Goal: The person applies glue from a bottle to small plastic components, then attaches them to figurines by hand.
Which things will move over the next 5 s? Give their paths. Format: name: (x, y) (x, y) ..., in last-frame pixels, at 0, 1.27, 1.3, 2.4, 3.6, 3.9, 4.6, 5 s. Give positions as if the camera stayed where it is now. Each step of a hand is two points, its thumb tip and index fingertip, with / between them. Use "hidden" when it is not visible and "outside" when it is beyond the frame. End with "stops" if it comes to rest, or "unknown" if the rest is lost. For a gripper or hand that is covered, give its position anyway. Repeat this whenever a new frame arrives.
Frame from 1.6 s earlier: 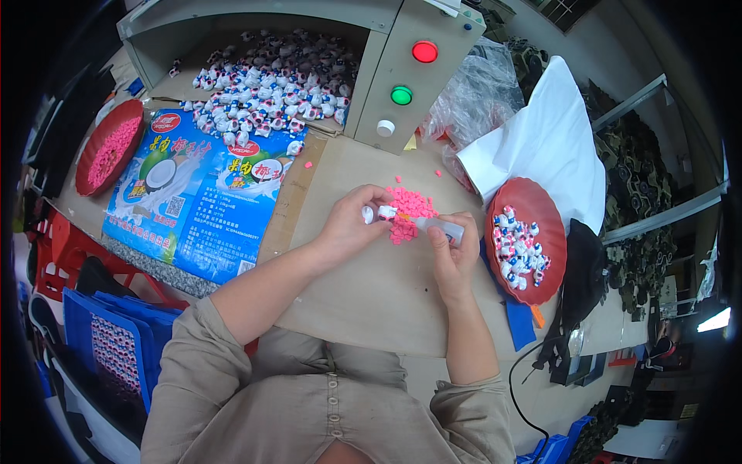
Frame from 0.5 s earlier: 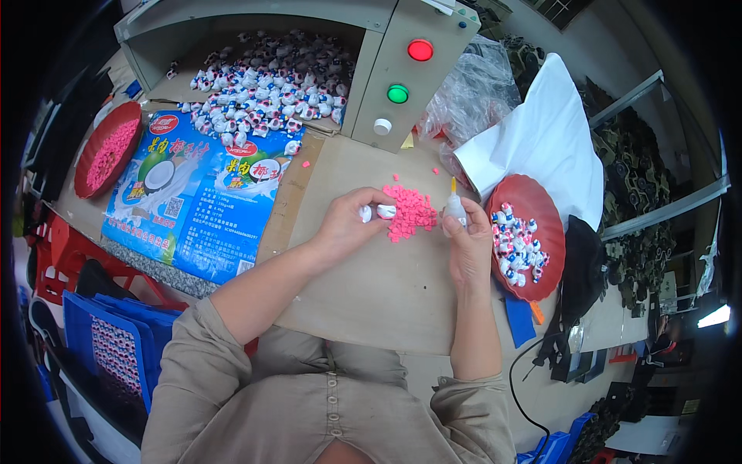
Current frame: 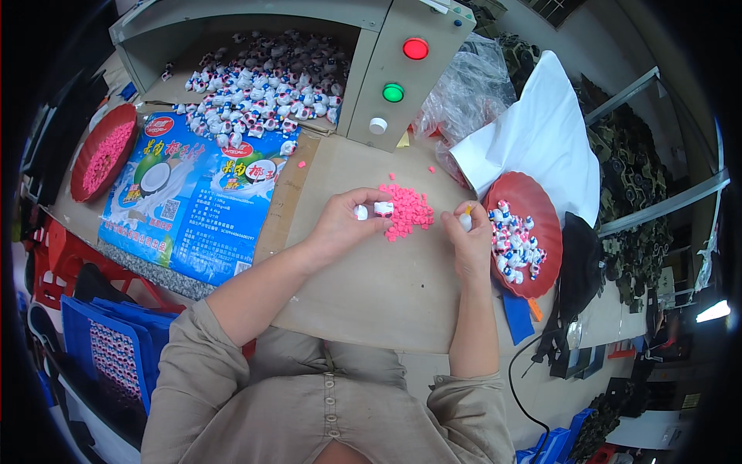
small glue bottle with yellow nozzle: (465, 220) (445, 220) (444, 221) (439, 226) (441, 226) (440, 226) (443, 221) (430, 233)
right hand: (449, 215)/(456, 214) (440, 225)/(446, 207) (444, 223)/(449, 207) (438, 225)/(444, 219) (435, 226)/(445, 220) (434, 227)/(443, 221) (436, 222)/(437, 212) (414, 235)/(423, 226)

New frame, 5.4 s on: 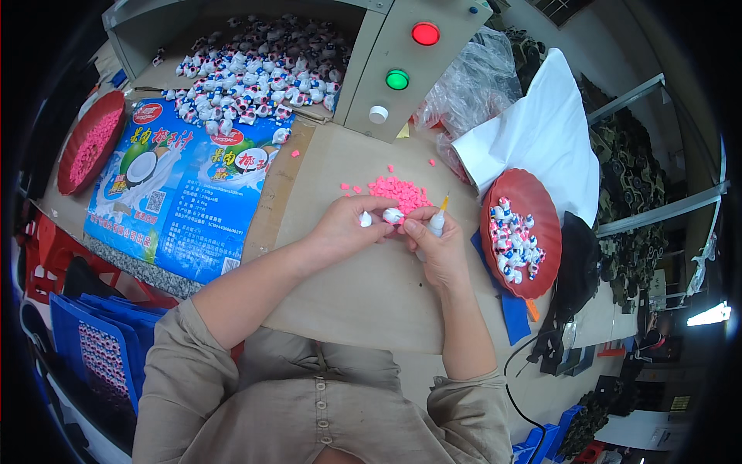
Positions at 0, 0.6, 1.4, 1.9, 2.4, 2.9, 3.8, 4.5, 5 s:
small glue bottle with yellow nozzle: (436, 224) (431, 226) (434, 240) (430, 237) (427, 236) (427, 227) (451, 227) (458, 221) (435, 222)
small white figurine: (393, 216) (391, 220) (395, 221) (393, 218) (390, 220) (389, 211) (384, 202) (380, 195) (385, 201)
small white figurine: (365, 219) (366, 224) (364, 227) (363, 226) (364, 226) (359, 220) (351, 206) (349, 200) (353, 204)
left hand: (390, 228)/(398, 206) (388, 233)/(400, 214) (391, 234)/(403, 213) (392, 229)/(404, 212) (391, 230)/(403, 218) (391, 222)/(398, 207) (388, 210)/(392, 198) (383, 202)/(386, 190) (386, 213)/(391, 195)
right hand: (409, 224)/(411, 218) (403, 224)/(404, 218) (404, 233)/(408, 221) (404, 232)/(405, 220) (400, 233)/(402, 224) (401, 223)/(400, 214) (425, 222)/(426, 214) (441, 219)/(448, 214) (421, 227)/(431, 224)

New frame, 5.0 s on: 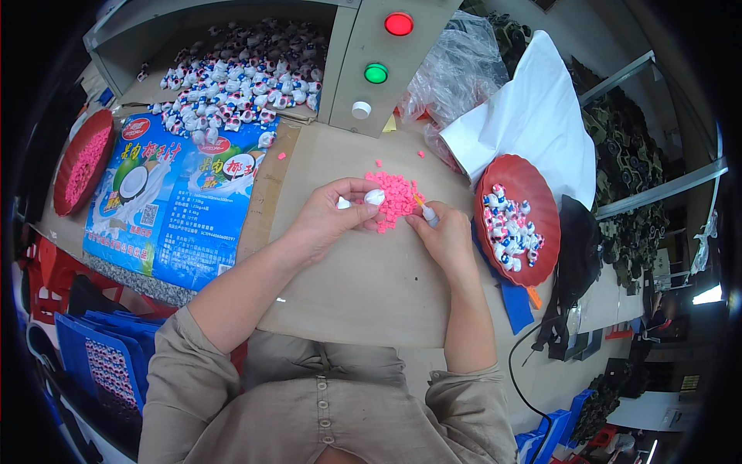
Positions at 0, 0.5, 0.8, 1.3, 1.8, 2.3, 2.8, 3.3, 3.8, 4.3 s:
small glue bottle with yellow nozzle: (429, 215) (429, 216) (425, 217) (420, 220) (411, 226) (417, 221) stops
small white figurine: (374, 197) (385, 210) (385, 214) (381, 213) (375, 216) (379, 211) (379, 213) stops
small white figurine: (343, 203) (353, 216) (355, 220) (354, 218) (353, 218) (351, 215) (352, 217) stops
tiny pink plastic piece: hidden (394, 215) (390, 218) (385, 217) (380, 222) (384, 216) (388, 213) stops
left hand: (377, 209)/(381, 191) (385, 220)/(392, 202) (382, 222)/(391, 207) (383, 221)/(390, 208) (379, 223)/(386, 214) (381, 221)/(387, 209) (383, 229)/(382, 210) (385, 234)/(383, 215) stops
right hand: (415, 221)/(425, 217) (402, 217)/(401, 212) (397, 218)/(398, 213) (394, 218)/(394, 215) (388, 225)/(387, 221) (391, 219)/(390, 214) (394, 217)/(392, 214) stops

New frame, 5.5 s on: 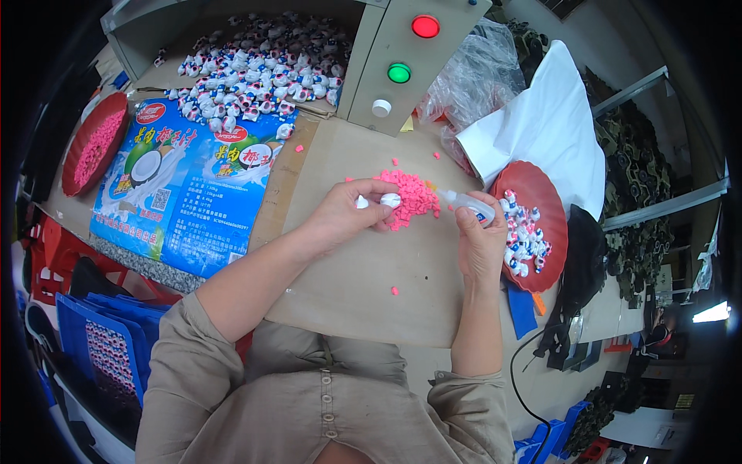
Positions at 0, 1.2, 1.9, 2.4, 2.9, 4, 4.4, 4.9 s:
small glue bottle with yellow nozzle: (468, 206) (449, 215) (448, 215) (451, 215) (448, 218) (446, 214) (456, 235) (423, 289)
right hand: (463, 209)/(470, 193) (450, 213)/(455, 209) (442, 218)/(453, 212) (446, 215)/(455, 212) (447, 214)/(454, 212) (451, 217)/(451, 196) (435, 244)/(431, 221) (414, 296)/(403, 288)

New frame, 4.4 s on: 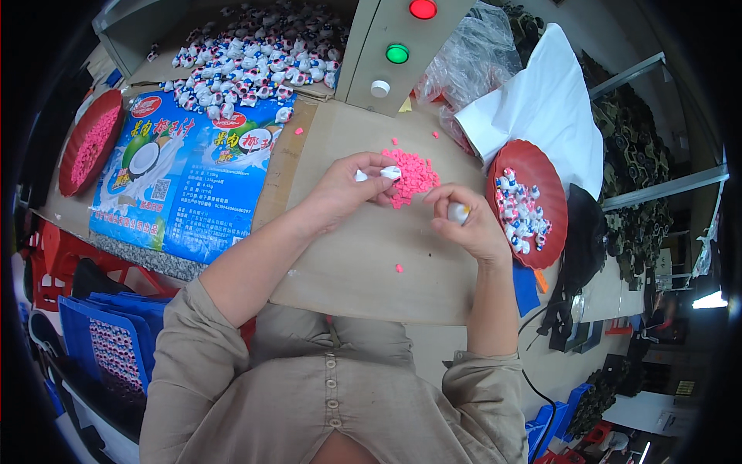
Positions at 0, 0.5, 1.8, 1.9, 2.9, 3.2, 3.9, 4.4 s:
small glue bottle with yellow nozzle: (457, 213) (425, 267) (438, 208) (438, 208) (435, 206) (432, 209) (427, 208) (429, 191)
small white figurine: (391, 173) (400, 184) (400, 195) (400, 195) (397, 191) (394, 196) (392, 195) (385, 179)
small white figurine: (361, 176) (367, 183) (371, 196) (371, 196) (369, 193) (370, 197) (367, 194) (359, 180)
tiny pink plastic piece: (399, 268) hidden (403, 200) (403, 199) (401, 196) (400, 200) (397, 200) hidden
left hand: (392, 183)/(397, 170) (401, 192)/(409, 178) (399, 203)/(408, 190) (399, 203)/(408, 189) (398, 197)/(404, 191) (397, 201)/(402, 196) (394, 201)/(399, 196) (396, 189)/(396, 176)
right hand: (436, 222)/(431, 200) (416, 275)/(405, 267) (410, 201)/(419, 200) (410, 201)/(419, 199) (411, 201)/(408, 196) (408, 204)/(406, 200) (404, 204)/(402, 202) (411, 186)/(406, 186)

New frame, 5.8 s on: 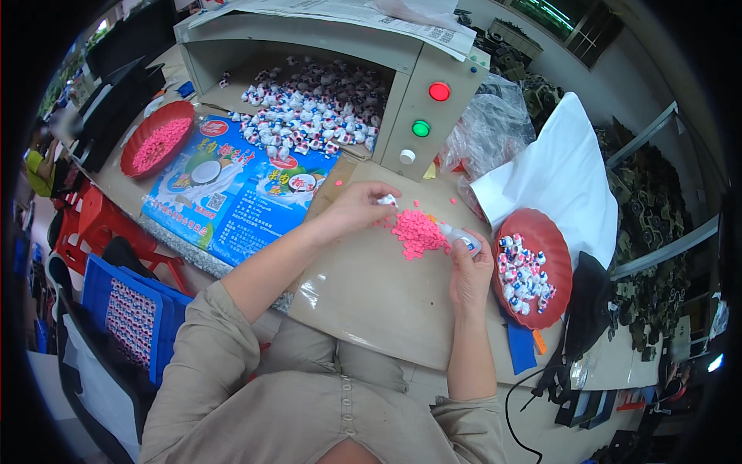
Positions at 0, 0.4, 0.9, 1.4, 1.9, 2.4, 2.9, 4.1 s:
small glue bottle with yellow nozzle: (461, 239) (456, 246) (449, 249) (449, 248) (448, 249) (448, 249) (447, 249) (444, 266)
small white figurine: (386, 201) (403, 232) (403, 235) (403, 236) (404, 237) (403, 235) (403, 236) (389, 206)
left hand: (392, 207)/(391, 197) (406, 244)/(408, 230) (406, 248)/(408, 233) unknown
right hand: (460, 241)/(468, 232) (462, 244)/(463, 238) (454, 248)/(458, 242) (453, 248)/(457, 242) (447, 250)/(455, 243) (447, 249)/(456, 245) (449, 248)/(455, 244) (421, 268)/(429, 264)

